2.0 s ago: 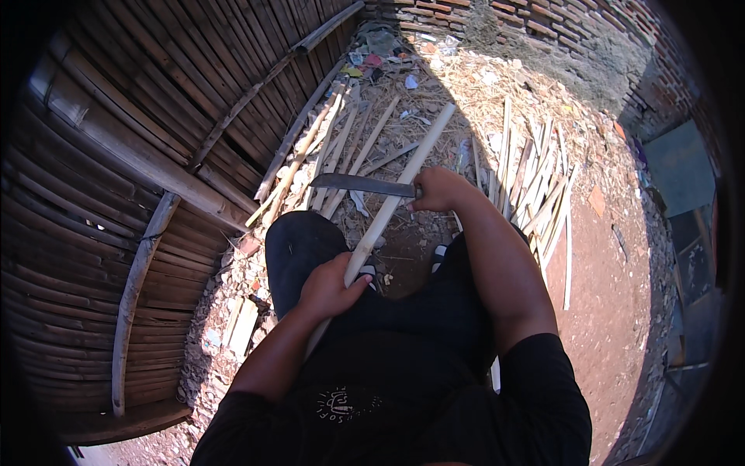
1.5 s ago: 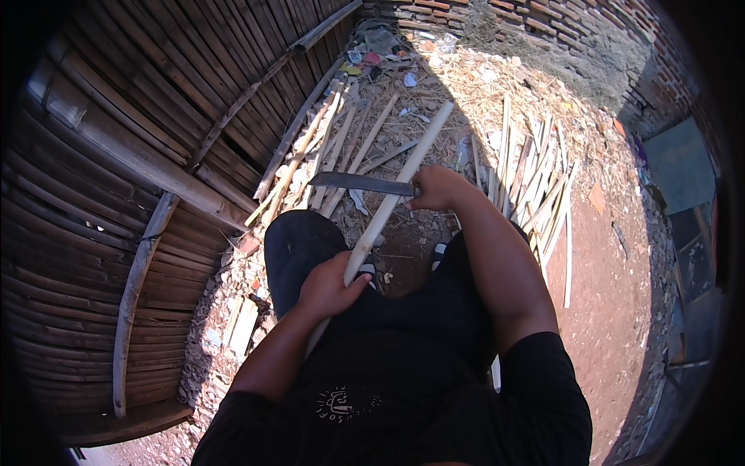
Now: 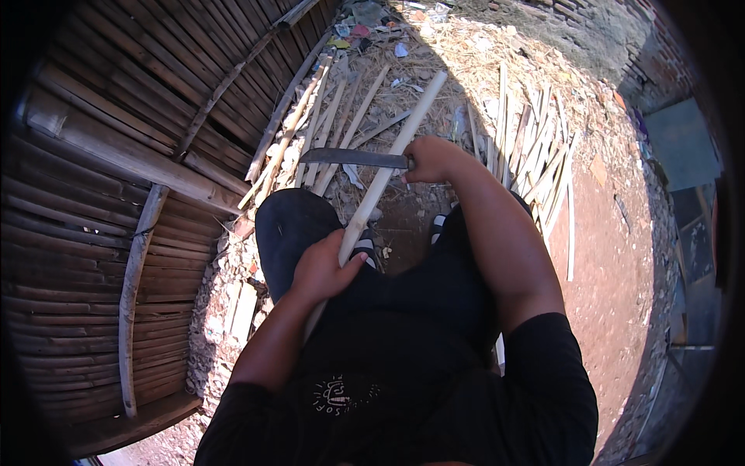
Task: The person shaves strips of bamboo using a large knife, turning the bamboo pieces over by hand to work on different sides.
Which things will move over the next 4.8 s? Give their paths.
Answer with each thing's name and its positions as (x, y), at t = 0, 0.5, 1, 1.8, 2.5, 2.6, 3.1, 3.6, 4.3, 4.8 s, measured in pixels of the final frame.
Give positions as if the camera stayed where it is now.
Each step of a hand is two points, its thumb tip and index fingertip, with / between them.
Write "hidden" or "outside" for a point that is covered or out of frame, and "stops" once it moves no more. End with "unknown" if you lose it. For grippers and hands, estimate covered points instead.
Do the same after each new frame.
large steel knife: (361, 157) (362, 158) (368, 152) (362, 166) (373, 146) (368, 149) (373, 143) (370, 147) (375, 142) (366, 157)
right hand: (407, 183)/(412, 164) (408, 181)/(413, 162) (415, 176)/(421, 157) (413, 183)/(418, 162) (419, 173)/(425, 154) (417, 176)/(422, 157) (418, 173)/(425, 153) (416, 175)/(424, 154) (420, 171)/(427, 151) (413, 182)/(422, 162)

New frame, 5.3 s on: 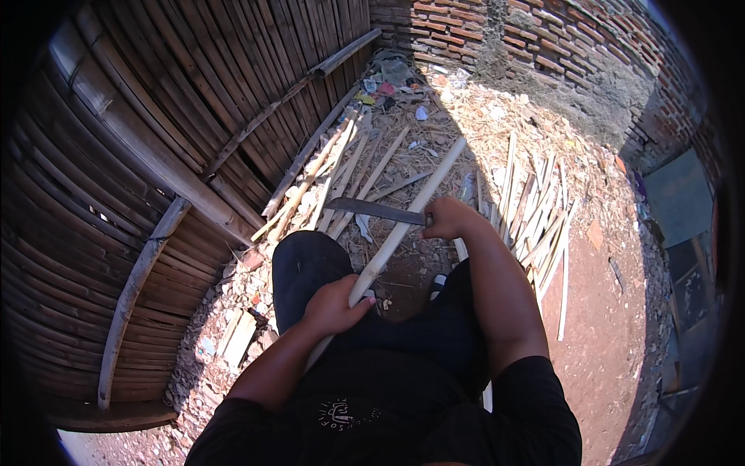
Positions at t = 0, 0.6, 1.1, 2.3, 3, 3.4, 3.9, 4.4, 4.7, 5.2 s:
large steel knife: (382, 211) (381, 213) (381, 212) (382, 214) (382, 214) (383, 216) (384, 215) (385, 211) (395, 189) (397, 185)
right hand: (423, 239)/(431, 223) (423, 239)/(431, 222) (423, 239)/(430, 223) (420, 242)/(429, 225) (420, 243)/(429, 227) (419, 243)/(429, 229) (419, 245)/(428, 229) (428, 237)/(433, 220) (434, 224)/(438, 206) (432, 222)/(438, 205)

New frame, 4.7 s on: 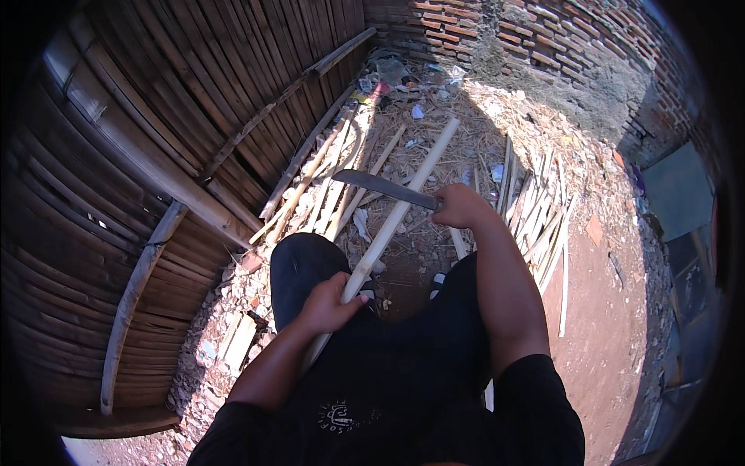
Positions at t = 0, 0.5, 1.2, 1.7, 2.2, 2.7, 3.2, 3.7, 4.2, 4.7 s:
large steel knife: (391, 189) (394, 184) (384, 202) (395, 184) (378, 205) (370, 211) (375, 206) stops
right hand: (431, 223)/(435, 205) (429, 221)/(435, 204) (422, 232)/(427, 213) (427, 220)/(435, 204) (419, 234)/(425, 216) (414, 237)/(418, 220) (416, 234)/(422, 216) stops

